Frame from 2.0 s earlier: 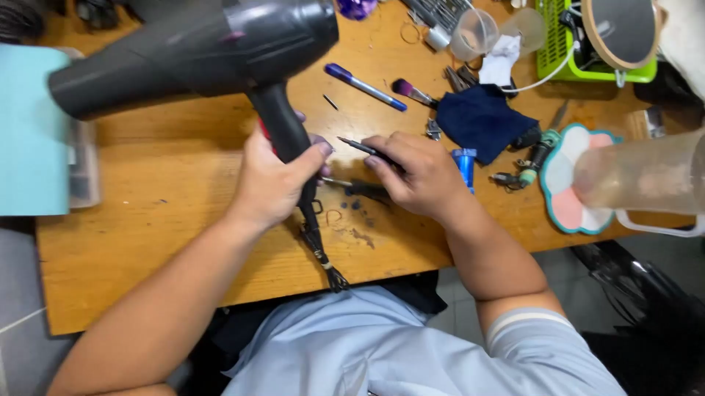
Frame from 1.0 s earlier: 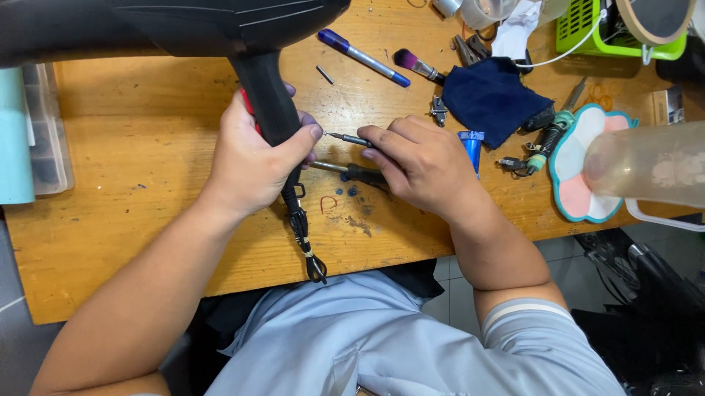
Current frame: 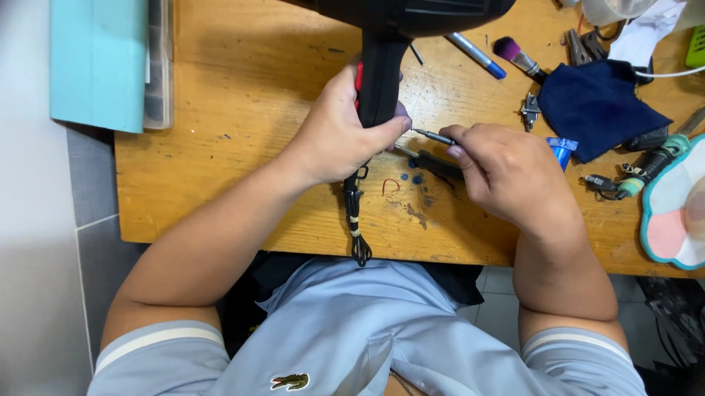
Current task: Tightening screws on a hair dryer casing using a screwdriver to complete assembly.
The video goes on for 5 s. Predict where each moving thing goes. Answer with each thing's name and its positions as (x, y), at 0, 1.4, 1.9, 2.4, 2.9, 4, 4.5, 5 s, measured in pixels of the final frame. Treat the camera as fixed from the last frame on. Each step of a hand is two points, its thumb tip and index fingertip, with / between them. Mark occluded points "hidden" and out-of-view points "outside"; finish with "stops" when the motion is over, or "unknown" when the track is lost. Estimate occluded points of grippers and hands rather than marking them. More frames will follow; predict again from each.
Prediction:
black hair dryer: (388, 22) (419, 56) (411, 34) (403, 40) (399, 40) (402, 40) (407, 50) (404, 46)
gray precision screwdriver: (452, 142) (476, 113) (494, 111) (489, 102) (484, 93) (483, 99) (486, 105) (476, 111)
left hand: (409, 121)/(392, 96) (419, 152)/(412, 101) (394, 94)/(410, 90) (392, 99)/(397, 98) (390, 97)/(396, 103) (392, 101)/(397, 104) (398, 108)/(401, 112) (395, 105)/(396, 105)
right hand: (453, 148)/(448, 137) (482, 115)/(480, 99) (501, 119)/(540, 98) (519, 91)/(500, 127) (510, 105)/(525, 86) (505, 92)/(496, 112) (516, 93)/(505, 133) (489, 102)/(474, 128)

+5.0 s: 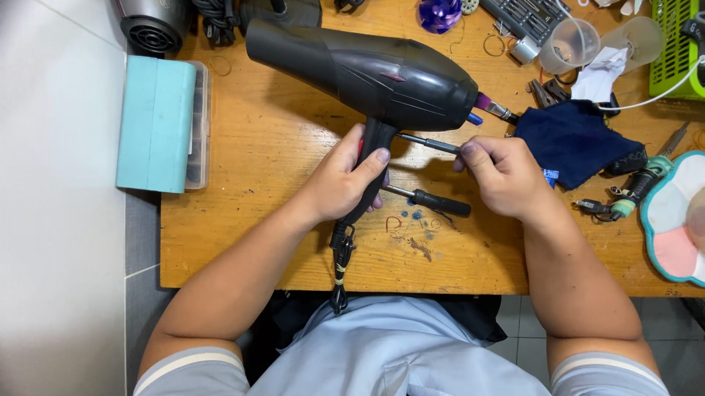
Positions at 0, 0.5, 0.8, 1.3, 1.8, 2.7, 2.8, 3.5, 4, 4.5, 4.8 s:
black hair dryer: (386, 106) (383, 106) (387, 108) (387, 110) (387, 109) (390, 114) (392, 117) (390, 113) (395, 117) (387, 112) (385, 113)
right hand: (464, 141)/(456, 164) (461, 142)/(454, 160) (454, 151)/(460, 153) (444, 160)/(446, 155) (447, 155)/(451, 146) (452, 156)/(451, 156) (455, 150)/(451, 174) (452, 150)/(451, 161) (455, 153)/(465, 173) (449, 165)/(457, 155) (453, 160)/(458, 149)

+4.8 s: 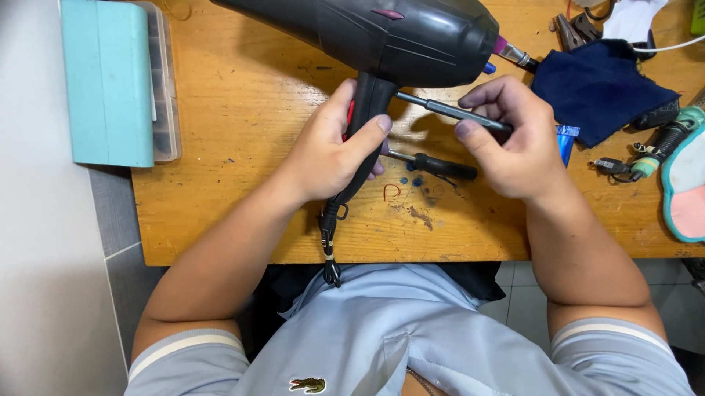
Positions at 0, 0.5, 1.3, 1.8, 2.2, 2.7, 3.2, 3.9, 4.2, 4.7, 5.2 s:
black hair dryer: (382, 61) (370, 73) (371, 79) (370, 81) (372, 83) (372, 84) (383, 88) (377, 88) (381, 94) (337, 129) (352, 131)
gray precision screwdriver: (457, 113) (440, 125) (438, 125) (436, 127) (437, 127) (433, 126) (433, 132) (435, 130) (434, 138) (428, 156) (427, 158)
left hand: (384, 121)/(383, 112) (380, 116)/(356, 126) (382, 120)/(360, 131) (379, 121)/(357, 129) (382, 123)/(355, 126) (381, 123)/(355, 124) (384, 132)/(356, 121) (385, 129)/(356, 125) (382, 137)/(360, 116) (348, 82)/(352, 106) (364, 95)/(374, 108)
right hand: (463, 116)/(469, 102) (436, 130)/(449, 119) (447, 123)/(450, 133) (438, 128)/(443, 133) (437, 128)/(441, 128) (432, 131)/(437, 118) (443, 136)/(433, 132) (439, 130)/(441, 138) (443, 140)/(432, 146) (433, 160)/(441, 148) (423, 162)/(431, 146)

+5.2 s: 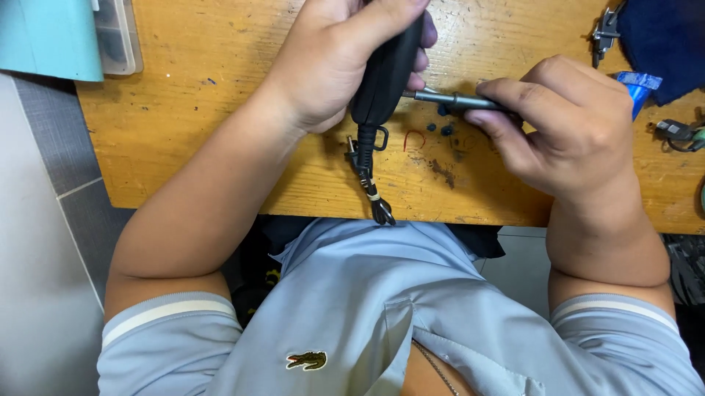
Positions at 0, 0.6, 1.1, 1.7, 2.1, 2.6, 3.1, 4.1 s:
black hair dryer: (391, 55) (384, 63) (381, 63) (385, 63) (402, 66) (391, 69) (390, 71) (385, 74)
gray precision screwdriver: (476, 103) (511, 83) (479, 104) (478, 104) (471, 113) (478, 99) (476, 99) (460, 101)
left hand: outside/(426, 22) outside/(424, 55) (401, 11)/(409, 71) outside/(414, 66) outside/(420, 84) outside/(418, 77) (382, 2)/(419, 69) (381, 9)/(414, 65)
right hand: (470, 108)/(483, 87) (510, 81)/(528, 85) (482, 107)/(493, 97) (487, 104)/(491, 102) (482, 107)/(470, 128) (463, 108)/(491, 96) (472, 103)/(484, 99) (454, 101)/(473, 92)

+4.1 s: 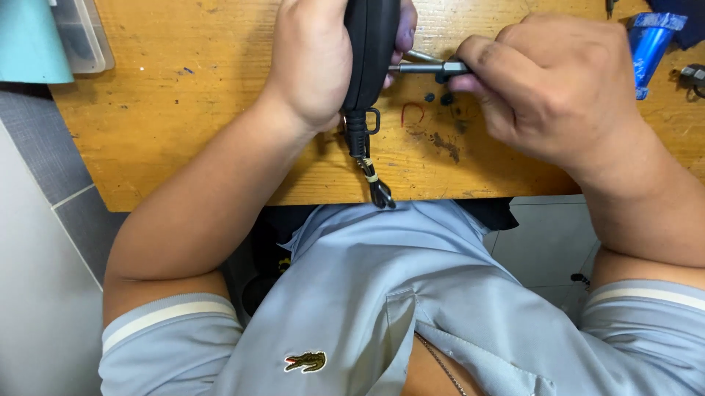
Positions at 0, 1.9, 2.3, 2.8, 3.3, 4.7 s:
black hair dryer: (371, 46) (388, 68) (390, 65) (390, 65) (386, 66) (383, 70)
left hand: outside/(403, 32) (393, 10)/(422, 41) (399, 24)/(420, 43) (395, 11)/(422, 40) (392, 8)/(419, 36) (393, 9)/(412, 47)
right hand: (452, 69)/(473, 56) (474, 69)/(475, 55) (473, 69)/(468, 59) (481, 71)/(471, 61) (482, 74)/(473, 60) (468, 67)/(473, 53)

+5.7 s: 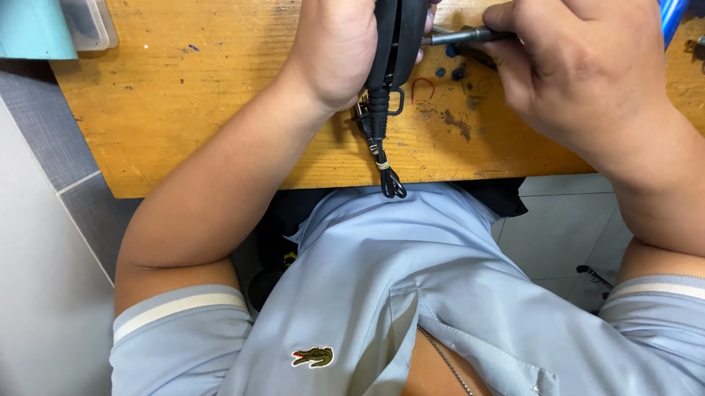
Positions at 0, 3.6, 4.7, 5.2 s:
black hair dryer: (397, 38) (399, 29) (411, 9) (408, 15)
left hand: outside/(429, 6) outside/(434, 3) outside outside
right hand: (493, 32)/(506, 19) (478, 34)/(496, 9) (485, 27)/(489, 15) (479, 29)/(495, 21)

